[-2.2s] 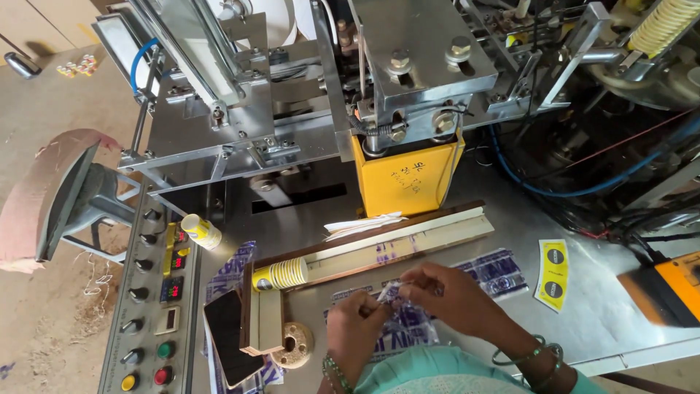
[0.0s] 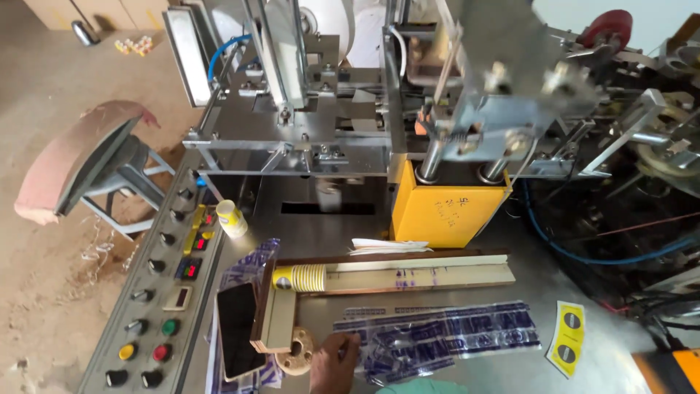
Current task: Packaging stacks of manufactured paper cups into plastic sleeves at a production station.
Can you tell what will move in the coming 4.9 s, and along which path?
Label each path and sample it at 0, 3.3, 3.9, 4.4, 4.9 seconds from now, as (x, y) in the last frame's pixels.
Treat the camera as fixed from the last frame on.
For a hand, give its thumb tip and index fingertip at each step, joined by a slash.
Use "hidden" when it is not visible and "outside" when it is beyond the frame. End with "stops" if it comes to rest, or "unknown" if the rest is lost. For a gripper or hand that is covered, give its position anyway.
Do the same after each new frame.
clear plastic sleeve with purple print: (402, 350) hidden (409, 327) stops
left hand: (358, 338)/(352, 341) (322, 211)/(343, 201) (377, 365)/(377, 331) (381, 343)/(369, 304) outside/(486, 363)

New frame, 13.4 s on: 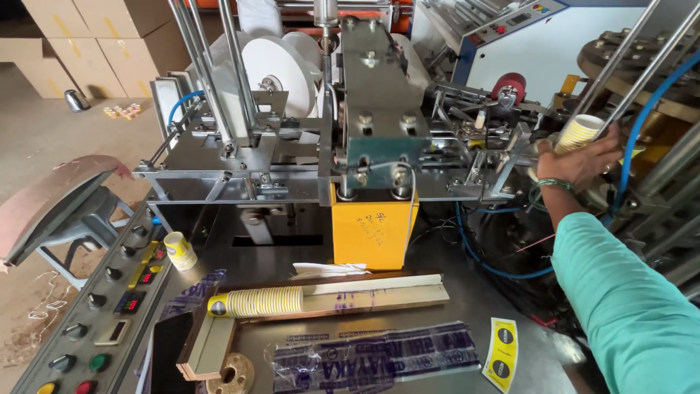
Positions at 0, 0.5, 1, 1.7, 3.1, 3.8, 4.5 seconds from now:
stack of yellow paper cups: (235, 303) (235, 303) (235, 303) (235, 303) (274, 307) (276, 309) (273, 332)
stack of yellow paper cups: (576, 136) (654, 34) (496, 165) (335, 298) (327, 302) hidden hidden
clear plastic sleeve with purple print: (334, 367) (334, 367) (334, 367) (334, 367) (334, 367) outside outside
right hand: (546, 147)/(619, 126) (579, 129)/(662, 101) unknown

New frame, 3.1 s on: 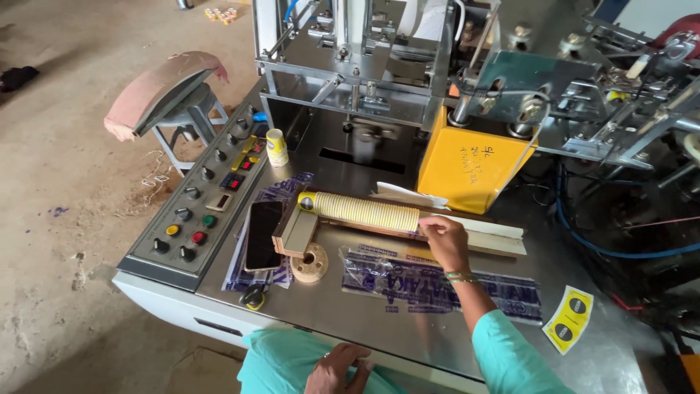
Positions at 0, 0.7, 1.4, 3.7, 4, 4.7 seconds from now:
stack of yellow paper cups: (352, 211) (355, 212) (349, 231) hidden outside outside
clear plastic sleeve with purple print: (399, 280) (397, 306) (396, 315) hidden outside outside
left hand: (367, 363)/(364, 351) (337, 319)/(327, 313) (336, 319)/(334, 318) unknown
right hand: (421, 225)/(418, 222) (371, 346)/(367, 327) (377, 251)/(379, 231) outside/(415, 374) outside outside

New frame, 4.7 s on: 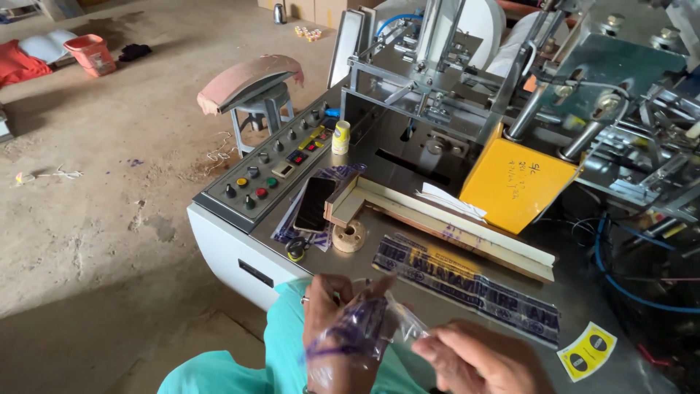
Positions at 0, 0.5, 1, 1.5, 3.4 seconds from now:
stack of yellow paper cups: (434, 336) (471, 334) hidden hidden hidden
clear plastic sleeve with purple print: (361, 334) (449, 327) (407, 327) (413, 344) hidden
left hand: (391, 321)/(384, 282) (366, 303)/(373, 295) (429, 343)/(411, 310) (406, 311)/(407, 291) (141, 330)/(148, 338)
right hand: (435, 357)/(422, 336) (398, 314)/(392, 318) (445, 307)/(440, 297) (476, 295)/(461, 285) (411, 284)/(409, 273)

